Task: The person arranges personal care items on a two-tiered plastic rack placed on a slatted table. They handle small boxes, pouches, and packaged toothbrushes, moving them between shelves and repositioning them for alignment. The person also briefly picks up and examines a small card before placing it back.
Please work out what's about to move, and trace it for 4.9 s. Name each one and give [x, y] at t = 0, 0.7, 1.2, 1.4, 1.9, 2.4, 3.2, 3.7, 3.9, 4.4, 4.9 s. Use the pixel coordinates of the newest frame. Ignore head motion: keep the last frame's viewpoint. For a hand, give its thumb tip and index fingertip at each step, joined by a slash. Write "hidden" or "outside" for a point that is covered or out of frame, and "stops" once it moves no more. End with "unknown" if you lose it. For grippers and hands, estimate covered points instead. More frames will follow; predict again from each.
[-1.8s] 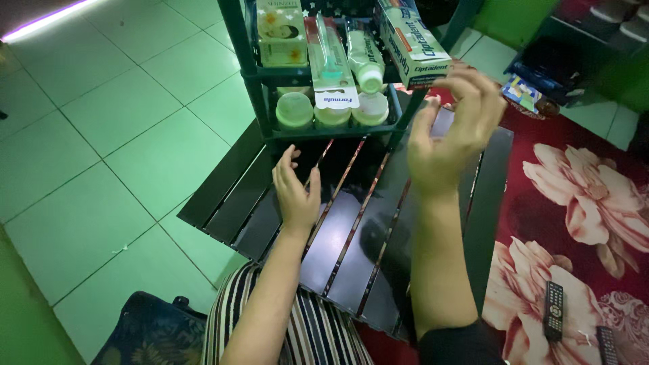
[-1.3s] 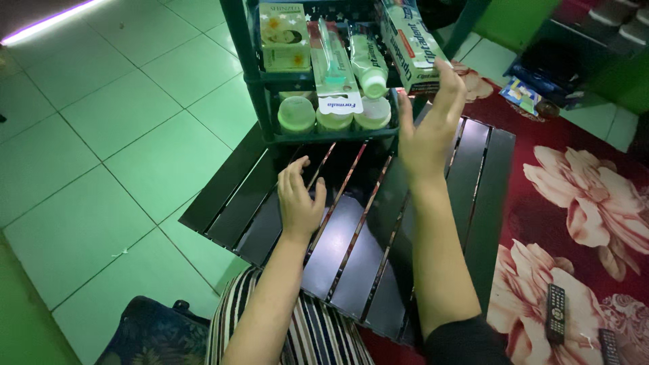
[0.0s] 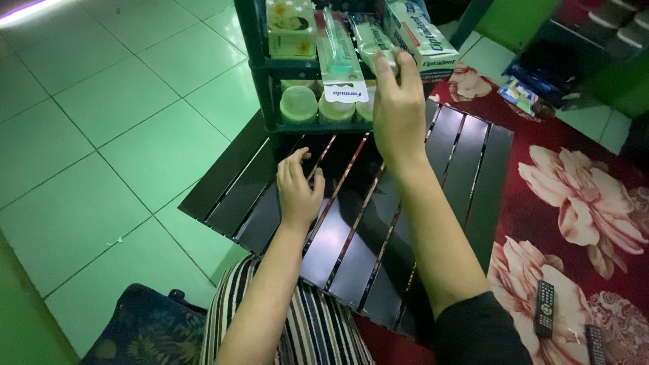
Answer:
white soap box with orange flower: [291, 24] [291, 24] [291, 24] [291, 24] [291, 24] [291, 24] [291, 24] [280, 8] [279, 7] [298, 50] [337, 164]
left hand: [318, 170]/[306, 149] [318, 171]/[305, 150] [318, 172]/[305, 150] [317, 172]/[306, 151] [317, 173]/[305, 151] [310, 170]/[297, 144] [306, 168]/[267, 156] [304, 167]/[270, 151] [304, 168]/[271, 151] [305, 163]/[270, 148] [320, 179]/[305, 143]
right hand: [387, 82]/[380, 50] [417, 98]/[426, 60] [418, 88]/[443, 58] [417, 87]/[444, 54] [362, 140]/[364, 128] [333, 173]/[331, 164] [317, 46]/[324, 29] [270, 24]/outside [271, 40]/outside [310, 84]/[343, 41] [372, 187]/[366, 119]

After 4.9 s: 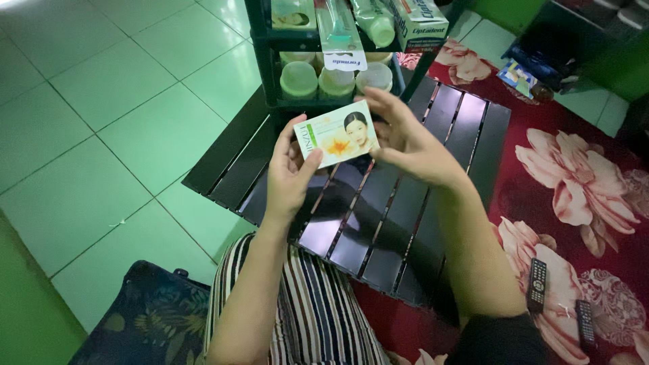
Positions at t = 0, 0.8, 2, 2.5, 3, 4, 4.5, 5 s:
white soap box with orange flower: [337, 134] [340, 153] hidden hidden hidden hidden hidden hidden
left hand: [320, 151]/[304, 116] [321, 163]/[302, 129] [327, 173]/[315, 146] [326, 172]/[315, 146] [321, 171]/[310, 148] stops
right hand: [371, 156]/[365, 89] [353, 155]/[351, 123] unknown

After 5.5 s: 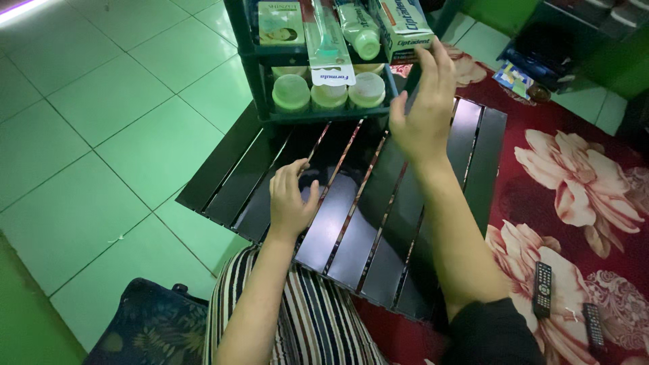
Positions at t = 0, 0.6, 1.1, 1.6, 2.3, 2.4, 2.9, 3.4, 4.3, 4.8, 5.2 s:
left hand: [315, 182]/[305, 160] [315, 183]/[304, 161] [291, 146]/[254, 132] [292, 146]/[256, 120] [292, 146]/[256, 121] [291, 146]/[258, 121] [289, 147]/[262, 123] [289, 148]/[257, 124] [305, 172]/[282, 141] stops
right hand: [407, 94]/[422, 48] [404, 117]/[412, 85] [376, 141]/[394, 121] [377, 141]/[397, 118] [379, 138]/[399, 115] [378, 137]/[404, 110] [384, 134]/[406, 108] [386, 138]/[403, 113] [290, 97]/[299, 75] [287, 100]/[295, 76] [297, 69]/[304, 73]

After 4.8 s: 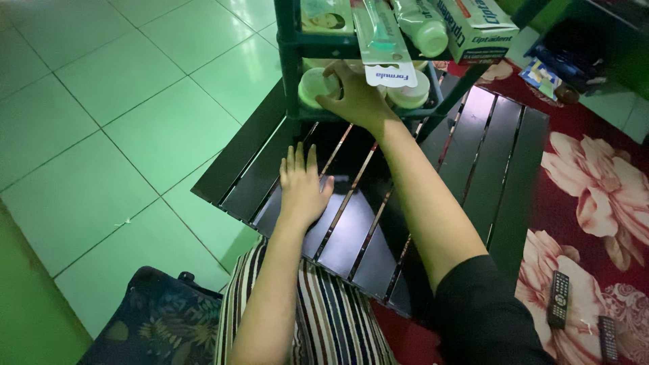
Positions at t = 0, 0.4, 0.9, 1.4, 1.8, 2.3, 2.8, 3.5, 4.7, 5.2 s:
right hand: [318, 100]/[329, 74] [329, 65]/[335, 69] [325, 68]/[330, 62] [314, 101]/[323, 78] [356, 99]/[371, 64] [357, 100]/[366, 78] [357, 70]/[362, 54] [392, 94]/[401, 75] [391, 78]/[396, 60] [390, 80]/[395, 64]

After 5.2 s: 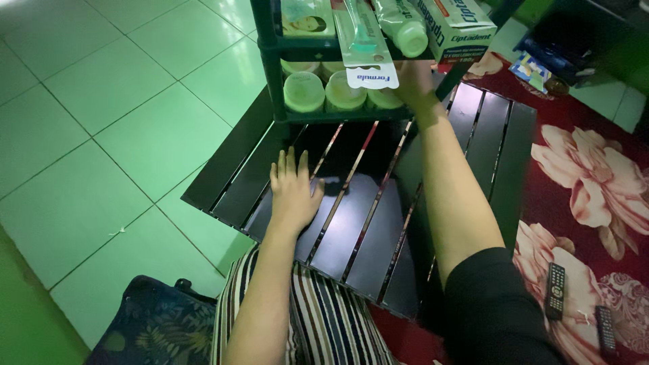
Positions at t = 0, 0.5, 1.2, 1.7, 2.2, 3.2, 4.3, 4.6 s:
left hand: [321, 182]/[302, 151] [321, 181]/[303, 150] [321, 183]/[303, 153] [317, 182]/[298, 153] [318, 184]/[299, 154] [318, 184]/[300, 153] [357, 219]/[328, 170] [372, 230]/[350, 184]
right hand: [380, 79]/[384, 62] [378, 87]/[382, 66] [376, 99]/[383, 69] [360, 154]/[380, 116] [361, 155]/[381, 118] [364, 157]/[381, 119] [384, 177]/[411, 129] [398, 188]/[424, 138]

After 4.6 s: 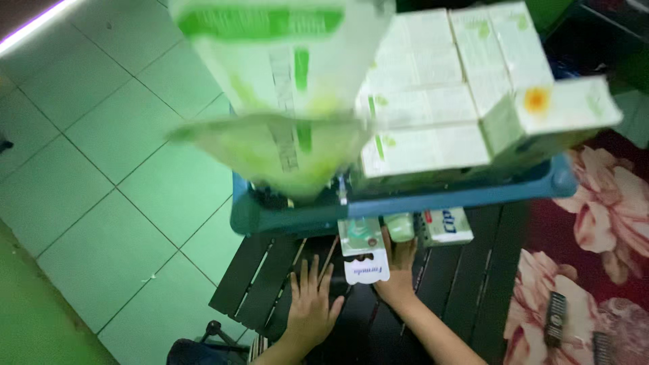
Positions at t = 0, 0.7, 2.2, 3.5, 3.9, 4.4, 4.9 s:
green and white refill pouch: hidden [271, 156] [283, 133] [294, 130] [289, 129] [291, 132] [288, 136]
green and white refill pouch: [284, 56] [284, 56] [284, 56] [306, 180] [305, 171] [303, 181] [301, 180]
left hand: [342, 300]/[327, 265] [332, 305]/[324, 277] [261, 134]/[239, 84] [260, 140]/[255, 103] [267, 140]/[270, 126] [263, 126]/[263, 122] [257, 132]/[248, 107]
right hand: [366, 262]/[384, 231] [359, 283]/[360, 262] [307, 130]/[307, 98] [345, 168]/[336, 114] [332, 161]/[326, 116] [315, 171]/[311, 147] [317, 163]/[314, 154]

